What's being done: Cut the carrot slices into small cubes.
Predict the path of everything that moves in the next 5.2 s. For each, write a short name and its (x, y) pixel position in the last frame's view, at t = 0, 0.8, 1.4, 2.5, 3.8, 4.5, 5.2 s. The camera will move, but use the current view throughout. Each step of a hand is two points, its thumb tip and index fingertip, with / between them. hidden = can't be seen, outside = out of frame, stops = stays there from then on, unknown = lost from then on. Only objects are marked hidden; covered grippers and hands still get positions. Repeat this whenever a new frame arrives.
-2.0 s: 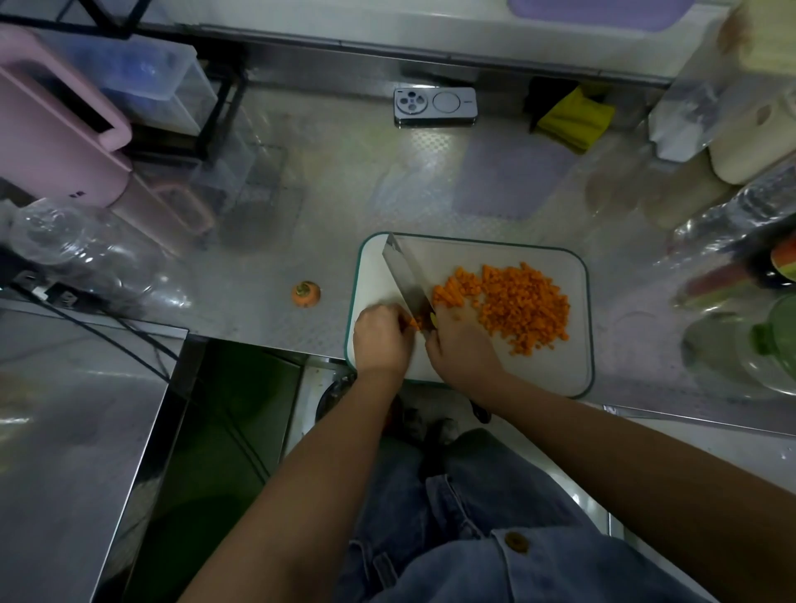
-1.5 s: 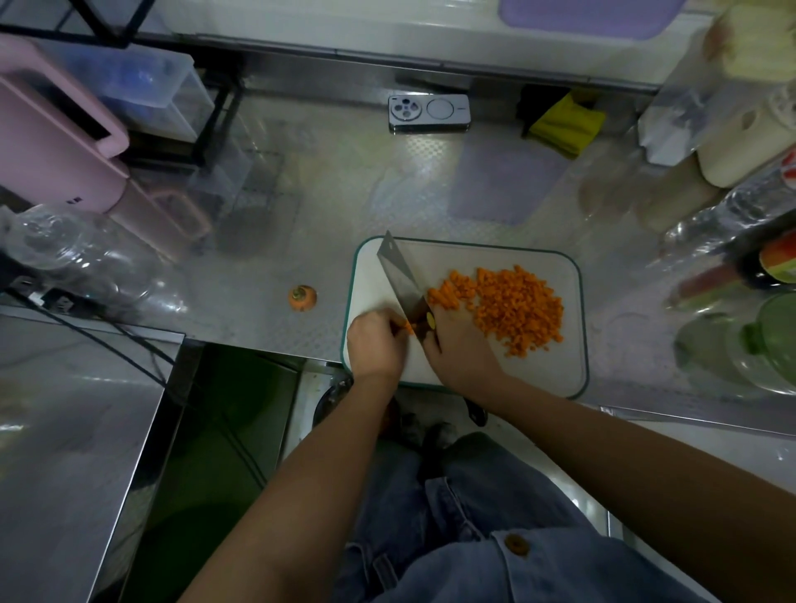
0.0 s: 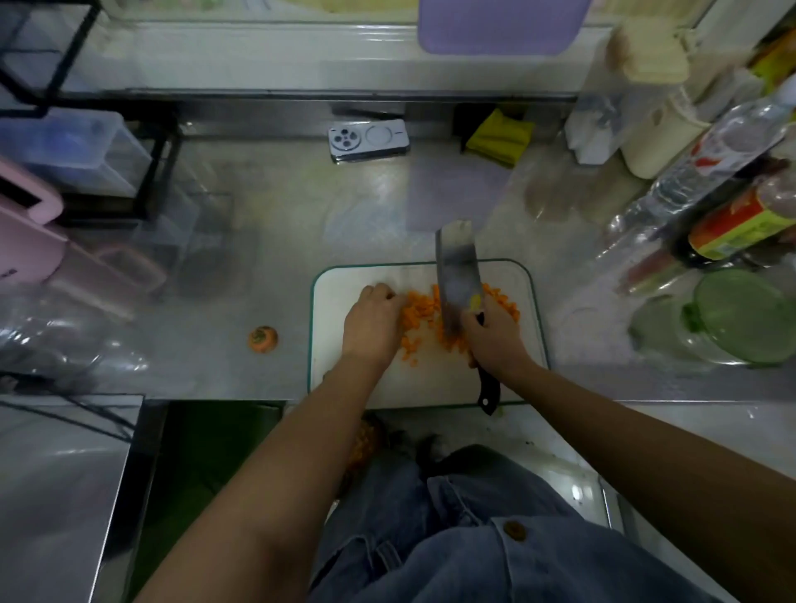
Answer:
cleaver with black handle: (463, 290) (459, 287) (463, 291) (456, 295) (437, 308) (434, 311) (421, 311)
small bunch of carrot strips: hidden (414, 303) (411, 305) (359, 289) (385, 317) (401, 338) (401, 340)
left hand: (394, 314)/(405, 300) (412, 313)/(411, 294) (405, 307)/(403, 289) (353, 281)/(372, 292) (390, 313)/(383, 325) (399, 350)/(390, 319) (400, 344)/(397, 324)
right hand: (464, 308)/(466, 326) (461, 301)/(457, 308) (462, 305)/(466, 323) (453, 309)/(454, 316) (443, 335)/(443, 338) (446, 338)/(447, 340) (435, 339)/(436, 334)

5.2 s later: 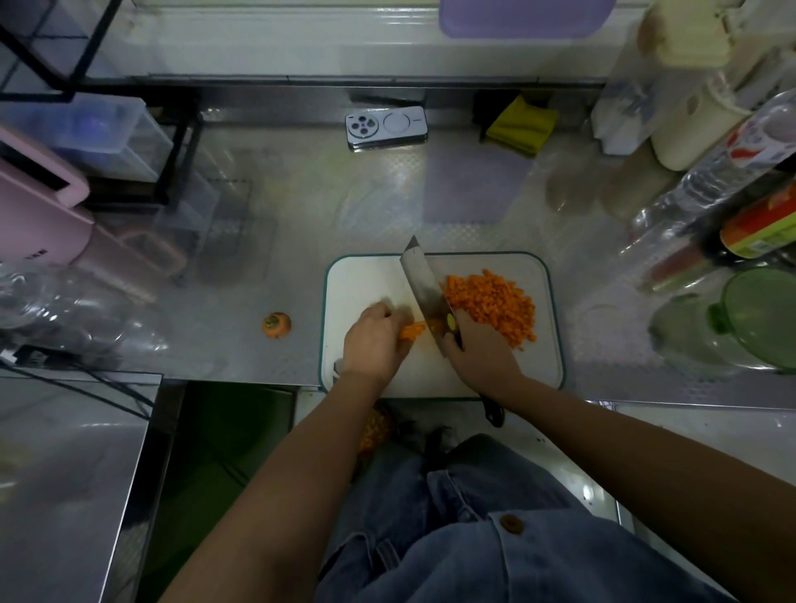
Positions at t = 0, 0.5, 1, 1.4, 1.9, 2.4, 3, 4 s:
cleaver with black handle: (433, 302) (424, 306) (418, 299) (415, 307) (415, 298) (408, 303) (408, 308) (398, 304)
left hand: (410, 335)/(409, 315) (411, 333)/(402, 325) (408, 339)/(404, 333) (404, 342)/(399, 330) (403, 341)/(401, 335) (402, 340)/(403, 335) (402, 343)/(405, 336) (399, 342)/(397, 330)
right hand: (447, 330)/(447, 326) (440, 334)/(445, 332) (434, 329)/(434, 315) (429, 335)/(431, 321) (431, 326)/(432, 305) (424, 338)/(426, 323) (424, 346)/(424, 318) (417, 342)/(417, 323)

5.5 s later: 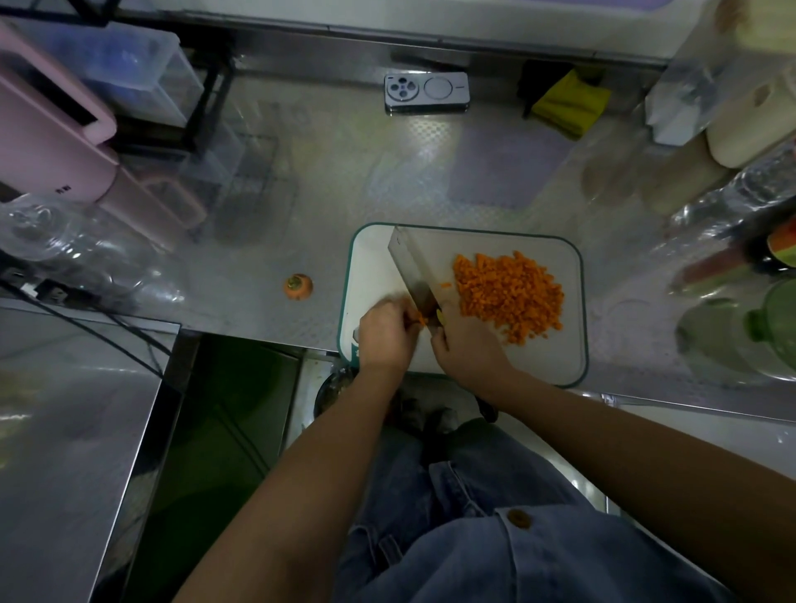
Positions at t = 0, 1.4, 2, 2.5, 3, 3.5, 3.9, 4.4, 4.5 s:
cleaver with black handle: (419, 286) (438, 276) (466, 280) (424, 310) (404, 318) (391, 315) (385, 300) (411, 312) (415, 312)
left hand: (414, 320)/(413, 318) (405, 315)/(399, 312) (428, 295)/(434, 313) (402, 282)/(413, 308) (375, 285)/(397, 308) (358, 282)/(375, 301) (348, 278)/(367, 292) (388, 281)/(401, 297) (390, 283)/(411, 304)
right hand: (436, 326)/(437, 314) (450, 305)/(452, 290) (472, 310)/(484, 316) (457, 317)/(449, 304) (428, 328)/(413, 299) (417, 310)/(416, 279) (435, 317)/(424, 290) (435, 291)/(432, 256) (439, 290)/(435, 257)

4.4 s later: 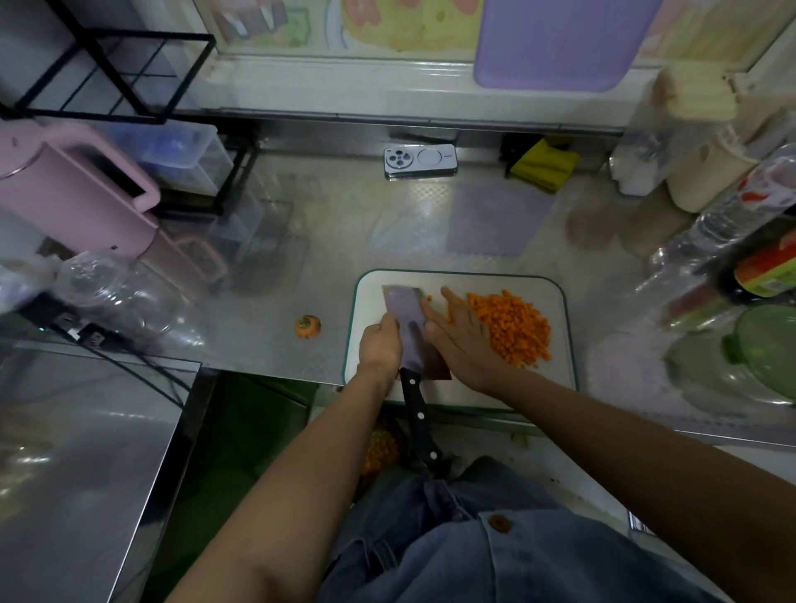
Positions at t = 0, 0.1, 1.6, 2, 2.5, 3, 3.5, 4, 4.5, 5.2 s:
cleaver with black handle: (409, 346) (412, 345) (492, 284) (494, 286) (499, 281) (513, 276) (490, 290) (424, 336) (410, 332) (441, 315)
thin carrot stick: hidden hidden hidden hidden hidden (460, 299) (417, 311) (372, 323) (366, 333) (416, 339)
left hand: (388, 317)/(400, 332) (390, 319)/(408, 337) (432, 312)/(430, 311) (446, 313)/(446, 309) (446, 306)/(450, 298) (466, 298)/(469, 294) (402, 315)/(406, 311) (370, 338)/(369, 317) (363, 334)/(361, 336) (422, 337)/(416, 339)
right hand: (429, 324)/(425, 294) (433, 323)/(429, 296) (503, 318)/(497, 307) (505, 321)/(502, 320) (510, 315)/(503, 304) (521, 311)/(518, 313) (500, 313)/(496, 327) (440, 355)/(439, 365) (432, 353)/(426, 357) (459, 340)/(458, 348)

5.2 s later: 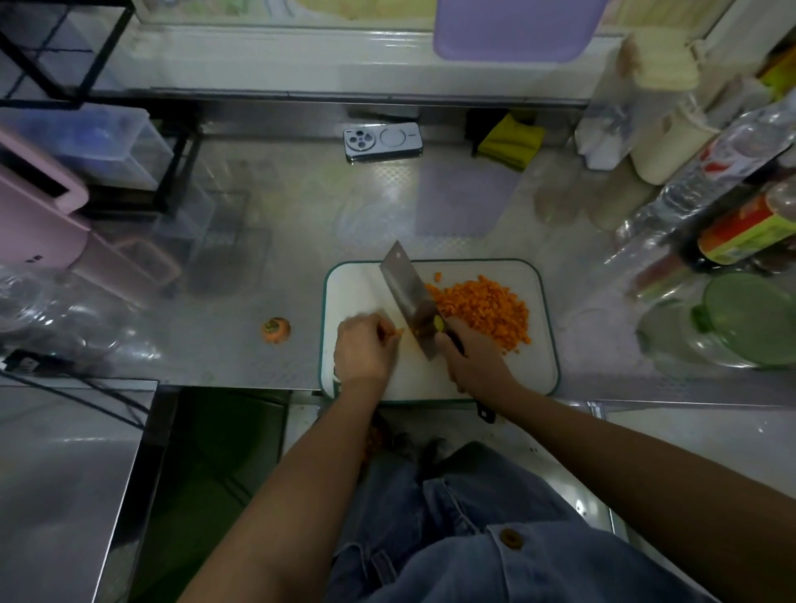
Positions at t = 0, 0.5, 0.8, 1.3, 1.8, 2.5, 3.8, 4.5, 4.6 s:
cleaver with black handle: (419, 308) (412, 313) (405, 311) (401, 315) (398, 314) (400, 313) (443, 300) (484, 285) (484, 285)
left hand: (400, 332)/(394, 334) (395, 339)/(391, 340) (393, 338)/(394, 342) (395, 340)/(389, 342) (394, 340)/(392, 347) (393, 336)/(390, 340) (414, 331)/(410, 327) (460, 308)/(441, 285) (462, 308)/(453, 276)
right hand: (439, 333)/(439, 341) (427, 343)/(426, 306) (422, 343)/(421, 306) (418, 347)/(421, 304) (418, 346)/(418, 311) (417, 347)/(419, 312) (453, 333)/(453, 322) (484, 314)/(479, 306) (483, 311)/(479, 298)

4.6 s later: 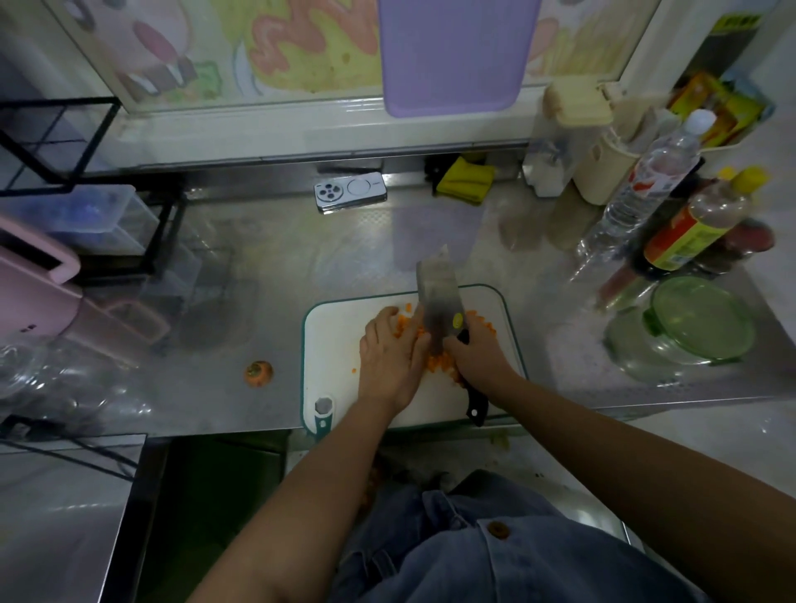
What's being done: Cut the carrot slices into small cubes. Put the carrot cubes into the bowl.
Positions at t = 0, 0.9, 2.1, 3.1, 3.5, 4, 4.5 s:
cleaver with black handle: (445, 311) (399, 348) (374, 367) (540, 316) (555, 338) stops
left hand: (424, 333)/(416, 305) (387, 337)/(396, 346) (350, 339)/(370, 363) (466, 391)/(466, 385) (425, 442)/(431, 408) (417, 466)/(425, 429) (518, 378)/(512, 394)
right hand: (447, 335)/(442, 323) (425, 348)/(417, 322) (415, 363)/(411, 366) (541, 358)/(547, 329) (549, 392)/(553, 358) (506, 446)/(497, 429) (624, 339)/(603, 353)

